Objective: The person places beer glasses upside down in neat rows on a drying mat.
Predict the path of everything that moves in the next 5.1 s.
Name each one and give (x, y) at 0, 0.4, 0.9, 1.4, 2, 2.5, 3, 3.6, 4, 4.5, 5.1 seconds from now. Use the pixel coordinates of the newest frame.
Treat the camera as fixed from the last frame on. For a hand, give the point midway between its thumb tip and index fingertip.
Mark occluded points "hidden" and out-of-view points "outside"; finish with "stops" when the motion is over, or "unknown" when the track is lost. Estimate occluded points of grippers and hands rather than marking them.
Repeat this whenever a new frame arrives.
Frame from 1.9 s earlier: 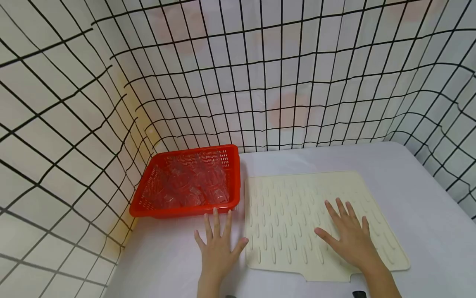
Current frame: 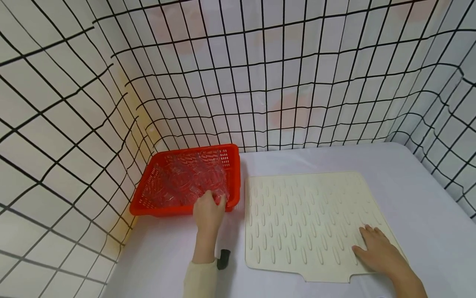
clear beer mug with handle: (216, 187) (216, 187) (216, 186) (218, 185) (218, 181) (217, 180) (214, 178) (215, 176) (218, 175) (225, 175) (235, 176)
left hand: (224, 196) (225, 197) (224, 196) (223, 193) (219, 188) (218, 184) (213, 184) (210, 183) (212, 182) (218, 182) (228, 184)

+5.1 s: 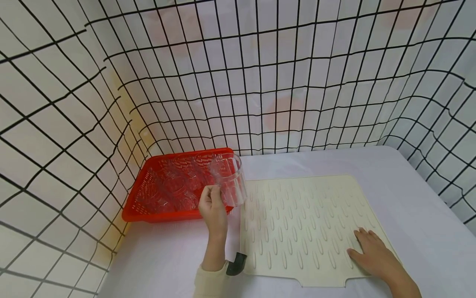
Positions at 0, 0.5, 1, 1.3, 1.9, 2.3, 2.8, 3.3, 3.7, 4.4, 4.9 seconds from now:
clear beer mug with handle: (230, 180) (240, 181) (247, 180) (252, 181) (258, 182) (262, 184) (266, 187) (271, 190) (275, 193) (276, 195) (280, 196)
left hand: (223, 188) (230, 188) (236, 187) (240, 188) (246, 189) (249, 190) (254, 192) (258, 194) (260, 197) (262, 198) (265, 200)

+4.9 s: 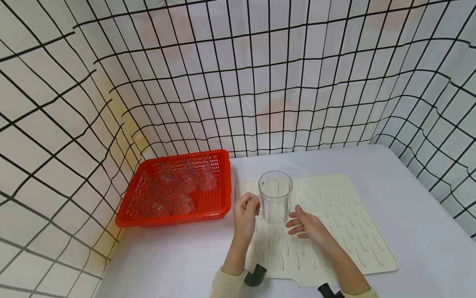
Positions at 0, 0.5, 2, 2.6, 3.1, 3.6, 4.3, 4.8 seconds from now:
clear beer mug with handle: (275, 197) (279, 199) (300, 215) (301, 218) (301, 218) (302, 219) (298, 221) (297, 220)
left hand: (261, 201) (265, 203) (284, 227) (284, 230) (285, 231) (268, 201) (272, 202) (276, 208)
right hand: (295, 211) (294, 211) (305, 193) (304, 195) (306, 196) (305, 194) (302, 203) (303, 207)

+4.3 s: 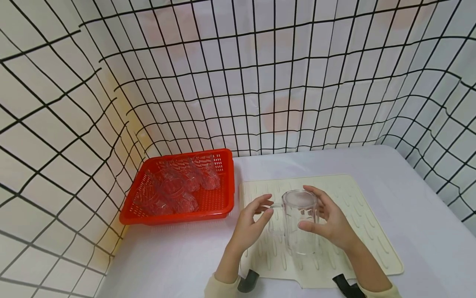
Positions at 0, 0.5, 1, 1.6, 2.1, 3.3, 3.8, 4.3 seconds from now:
clear beer mug with handle: (301, 222) (301, 221) (307, 218) (320, 210) (330, 203) (345, 180) stops
left hand: (275, 202) (279, 208) (286, 205) (300, 198) (310, 190) (327, 171) (328, 168) (318, 168)
right hand: (306, 204) (307, 207) (313, 206) (327, 198) (337, 191) (353, 171) (354, 169) (359, 173)

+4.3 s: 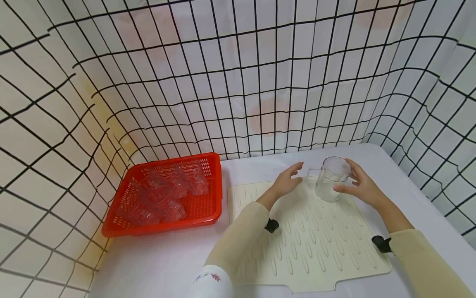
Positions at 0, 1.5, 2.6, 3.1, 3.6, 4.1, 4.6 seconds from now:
clear beer mug with handle: (172, 208) (172, 208) (167, 202) (168, 202) (169, 201) (171, 199) (172, 196)
left hand: (305, 169) (235, 198) (178, 205) (180, 204) (178, 205) (170, 202) (167, 200)
right hand: (345, 172) (348, 227) (345, 240) stops

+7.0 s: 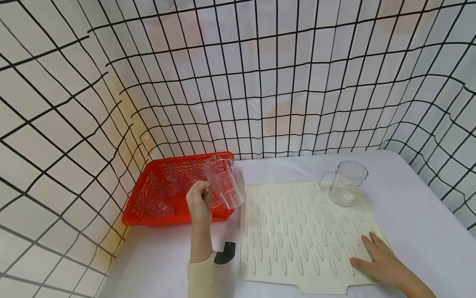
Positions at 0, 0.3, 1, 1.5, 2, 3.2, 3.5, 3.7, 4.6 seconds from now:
clear beer mug with handle: (225, 182) (235, 184) (260, 189) (269, 191) (275, 194) (290, 196) (291, 197) (291, 198) (292, 201)
left hand: (208, 186) (218, 188) (240, 191) (250, 193) (256, 195) (272, 197) (272, 198) stops

